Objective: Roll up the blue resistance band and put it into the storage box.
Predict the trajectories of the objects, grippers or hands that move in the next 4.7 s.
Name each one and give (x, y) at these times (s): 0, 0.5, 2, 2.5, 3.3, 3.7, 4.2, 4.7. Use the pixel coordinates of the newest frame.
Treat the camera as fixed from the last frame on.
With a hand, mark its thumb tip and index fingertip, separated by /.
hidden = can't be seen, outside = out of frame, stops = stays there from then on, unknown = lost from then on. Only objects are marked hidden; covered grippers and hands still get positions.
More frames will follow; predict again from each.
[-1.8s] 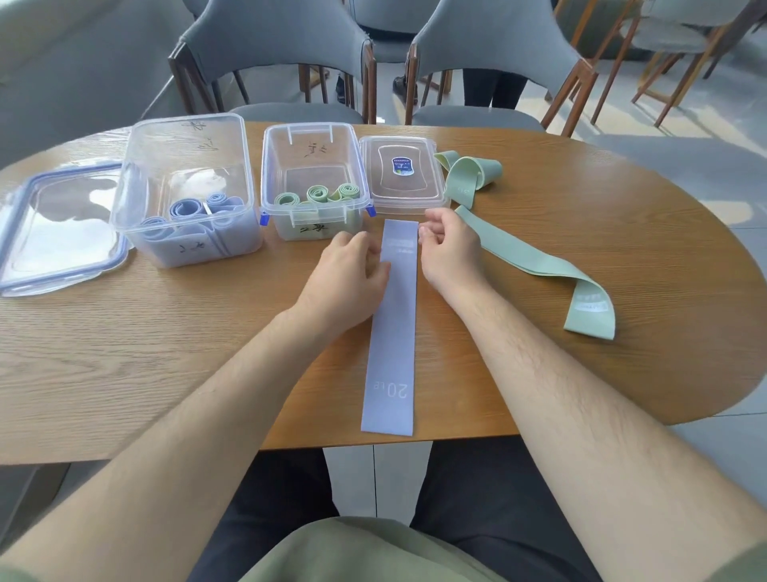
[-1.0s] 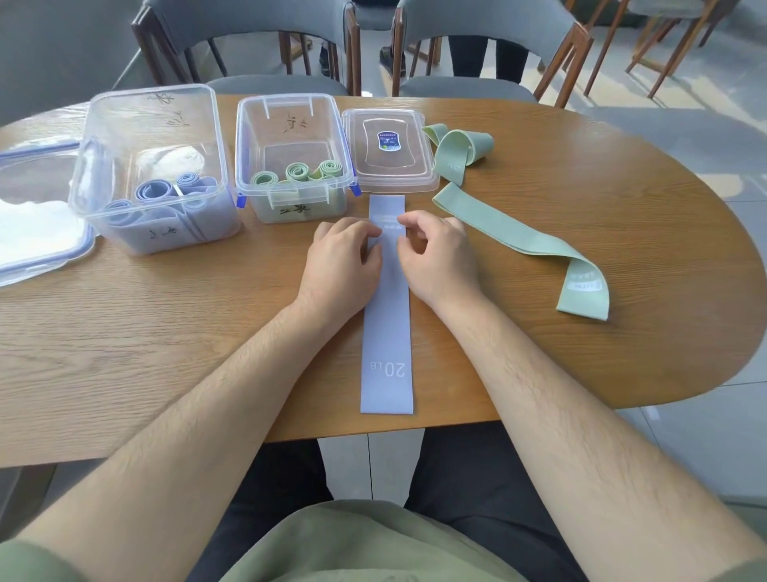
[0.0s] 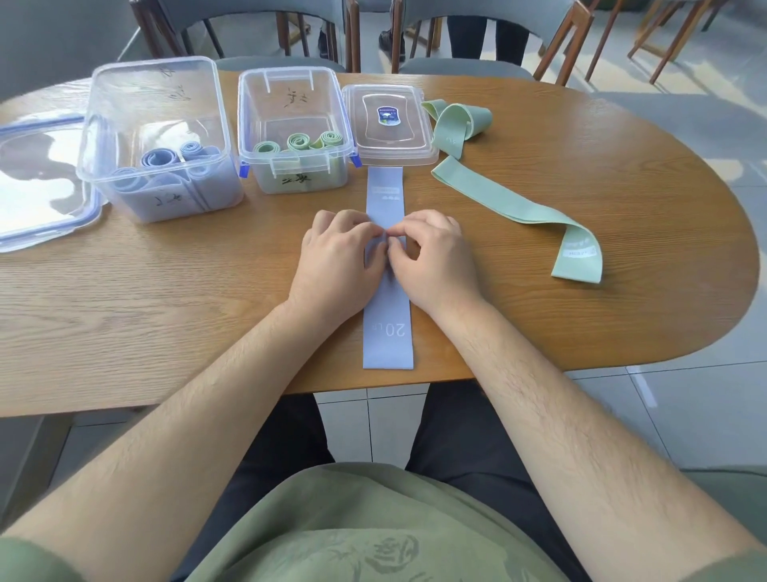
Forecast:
left hand: (380, 246)/(375, 240) (374, 256)/(371, 249) (396, 274)/(407, 261) (395, 272)/(405, 266) (389, 293)/(382, 282) (374, 320)/(377, 311) (382, 355)/(377, 351) (380, 346)/(377, 345)
right hand: (397, 241)/(391, 234) (400, 251)/(397, 239) (402, 190)/(381, 182) (398, 220)/(389, 213) (406, 303)/(403, 294) (405, 329)/(402, 326) (389, 363)/(394, 361) (390, 347)/(392, 355)

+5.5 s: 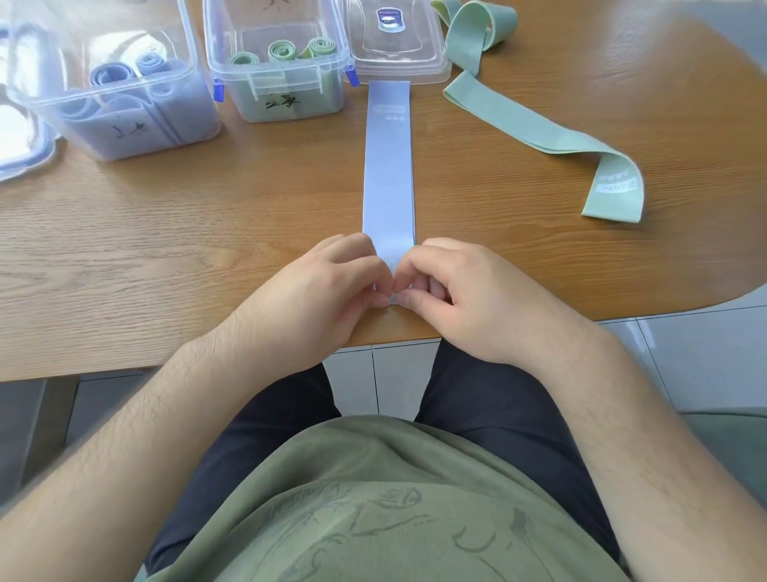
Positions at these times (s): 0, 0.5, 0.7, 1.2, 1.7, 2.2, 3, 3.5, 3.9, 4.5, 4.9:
left hand: (377, 290)/(379, 294) (390, 317)/(384, 288) (382, 313)/(373, 310) (385, 296)/(377, 299) (363, 278)/(380, 281) (384, 310)/(376, 299) (376, 279)/(375, 284) (379, 291)/(375, 292) (380, 301)/(373, 301) (381, 295)/(377, 296) (388, 302)/(374, 296)
right hand: (401, 291)/(397, 295) (399, 318)/(401, 298) (398, 315)/(403, 304) (401, 293)/(406, 303) (407, 284)/(398, 294) (410, 303)/(401, 304) (398, 283)/(398, 293) (398, 290)/(399, 294) (397, 300)/(397, 301) (399, 293)/(398, 298) (404, 286)/(401, 298)

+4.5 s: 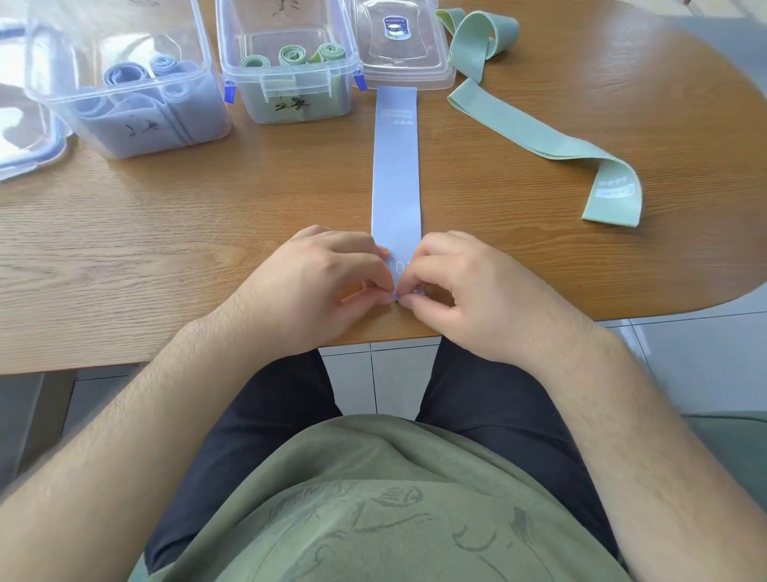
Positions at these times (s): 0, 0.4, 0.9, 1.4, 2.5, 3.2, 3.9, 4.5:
blue resistance band: (397, 192) (398, 192) (396, 189) (397, 189) (398, 184) (398, 180) (398, 173) (400, 169)
left hand: (388, 293)/(384, 294) (394, 300)/(381, 294) (389, 289)/(380, 291) (390, 273)/(384, 274) (374, 260)/(381, 263) (386, 258)/(384, 251) (390, 242)/(389, 235) (390, 242)/(388, 228)
right hand: (406, 292)/(404, 297) (411, 285)/(407, 297) (405, 285)/(401, 292) (405, 284)/(404, 289) (413, 264)/(407, 262) (415, 254)/(406, 249) (417, 237)/(408, 240) (417, 233)/(411, 231)

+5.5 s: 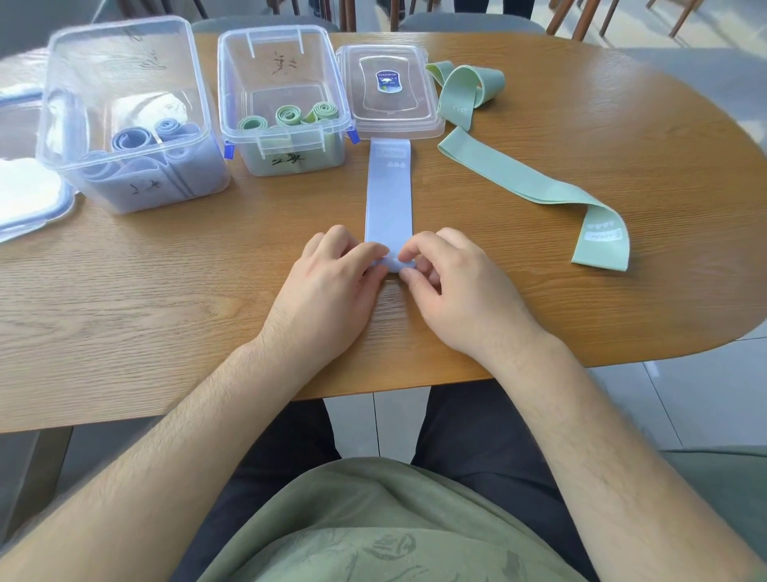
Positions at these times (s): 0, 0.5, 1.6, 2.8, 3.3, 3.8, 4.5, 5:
blue resistance band: (389, 210) (389, 204) (390, 194) (390, 174) (392, 174) (391, 230) stops
left hand: (380, 264)/(379, 244) (380, 251)/(375, 246) (380, 242)/(376, 225) (380, 207)/(383, 185) (378, 188)/(378, 181) (371, 249)/(376, 234) stops
right hand: (407, 265)/(401, 255) (405, 259)/(402, 240) (414, 229)/(405, 221) (408, 191)/(403, 187) (404, 200)/(405, 184) (409, 260)/(409, 245) (411, 243)/(412, 231) (413, 249)/(410, 232)

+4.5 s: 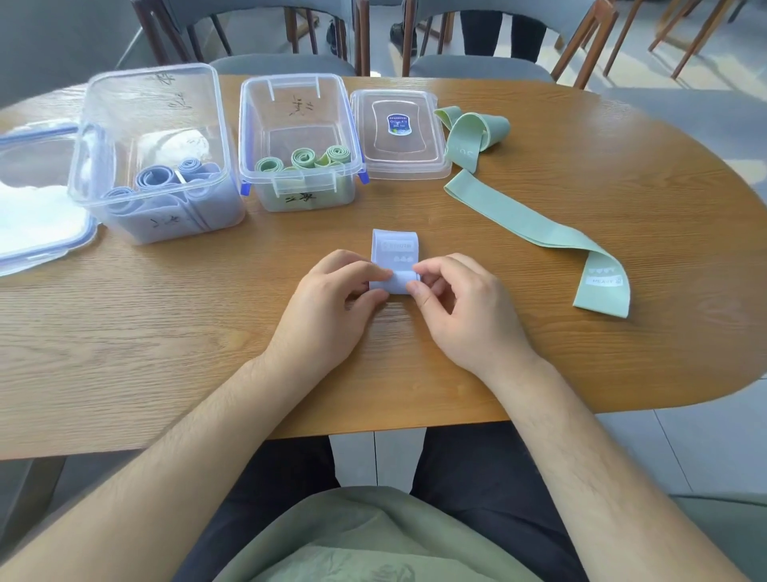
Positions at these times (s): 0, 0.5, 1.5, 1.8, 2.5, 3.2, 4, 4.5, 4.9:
blue resistance band: (395, 268) (395, 267) (397, 248) (398, 239) (394, 245) (386, 256) (357, 232) (278, 187) (101, 97)
left hand: (379, 291)/(383, 276) (381, 289)/(387, 274) (384, 268)/(383, 246) (383, 240)/(385, 228) (404, 256)/(392, 229) (391, 255)/(402, 255) (359, 247)/(360, 208) (285, 219)/(282, 171) (132, 113)/(118, 88)
right hand: (416, 282)/(417, 271) (418, 287)/(415, 270) (413, 251)/(414, 244) (409, 241)/(411, 231) (414, 232)/(414, 245) (379, 266)/(388, 232) (365, 236)/(360, 205) (266, 195)/(286, 185) (121, 105)/(123, 93)

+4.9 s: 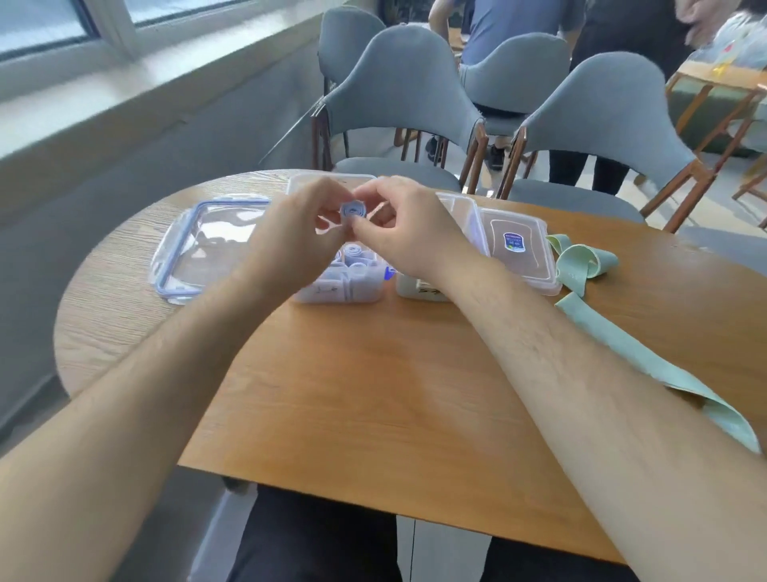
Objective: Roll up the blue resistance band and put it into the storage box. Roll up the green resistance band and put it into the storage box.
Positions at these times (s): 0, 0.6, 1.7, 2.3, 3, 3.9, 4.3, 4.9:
blue resistance band: (352, 212) (295, 241) hidden (312, 245) stops
green resistance band: (663, 373) (663, 373) (663, 373) (642, 363) (572, 327) (510, 350) (499, 366) (502, 385)
left hand: (354, 220)/(352, 203) (289, 215)/(297, 221) (361, 198)/(359, 215) (611, 349)/(620, 352) (581, 334)/(564, 336) (509, 351)/(523, 324) (506, 347)/(505, 343) (519, 327)/(506, 302)
right hand: (352, 214)/(351, 205) (288, 228)/(300, 234) (384, 216)/(387, 231) (671, 397)/(673, 361) (570, 358)/(579, 341) (545, 352)/(542, 329) (543, 347)/(540, 329) (547, 325)/(548, 302)

